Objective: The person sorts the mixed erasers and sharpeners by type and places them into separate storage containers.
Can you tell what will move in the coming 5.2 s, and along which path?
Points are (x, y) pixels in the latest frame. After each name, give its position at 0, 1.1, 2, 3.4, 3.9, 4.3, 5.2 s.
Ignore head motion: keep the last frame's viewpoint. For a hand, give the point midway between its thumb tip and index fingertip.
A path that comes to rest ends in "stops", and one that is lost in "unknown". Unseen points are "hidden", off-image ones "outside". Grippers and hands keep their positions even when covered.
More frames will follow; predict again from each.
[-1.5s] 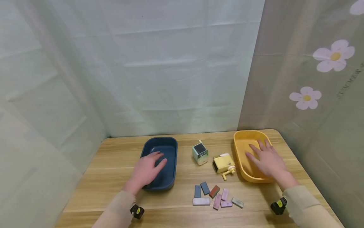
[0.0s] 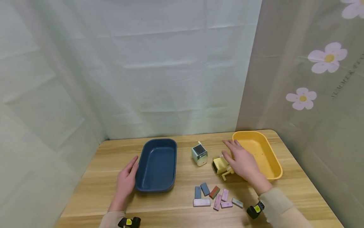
mint green pencil sharpener: (200, 155) (200, 155) (198, 153) (196, 153) (195, 152) stops
right hand: (217, 146) (194, 151) (191, 150) (190, 152) stops

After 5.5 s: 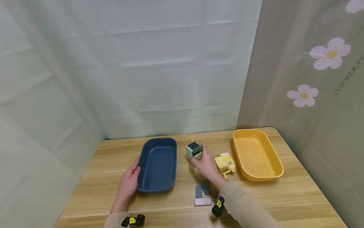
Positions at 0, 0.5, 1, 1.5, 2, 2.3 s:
mint green pencil sharpener: (194, 150) (194, 148) (191, 146) (187, 146) (183, 146) (179, 147)
right hand: (190, 151) (189, 148) (186, 144) (182, 145) (178, 145) (175, 146)

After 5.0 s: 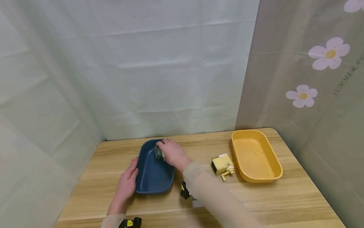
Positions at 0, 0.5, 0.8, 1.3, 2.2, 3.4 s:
right hand: (154, 152) (151, 153) (154, 157) (153, 156) (153, 155) (173, 146)

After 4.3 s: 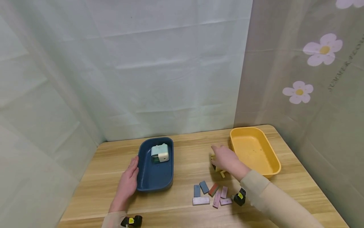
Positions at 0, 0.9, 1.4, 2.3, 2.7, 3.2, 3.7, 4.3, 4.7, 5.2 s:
yellow pencil sharpener: (218, 163) (216, 162) (214, 160) (214, 160) (213, 160) (209, 160) (203, 160) (194, 158) (186, 158) (177, 159)
right hand: (206, 154) (206, 158) (209, 160) (209, 160) (210, 160) (206, 159) (200, 159) (189, 154) (182, 153) (172, 155)

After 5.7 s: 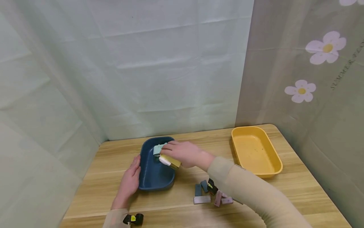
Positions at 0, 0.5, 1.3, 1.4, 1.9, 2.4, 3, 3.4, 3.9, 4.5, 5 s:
yellow pencil sharpener: (170, 161) (165, 166) (159, 174) (158, 175) (157, 177) (157, 179) (157, 181) (157, 181) (158, 181) (160, 177) (160, 177)
right hand: (166, 156) (159, 160) (149, 170) (148, 171) (145, 174) unknown

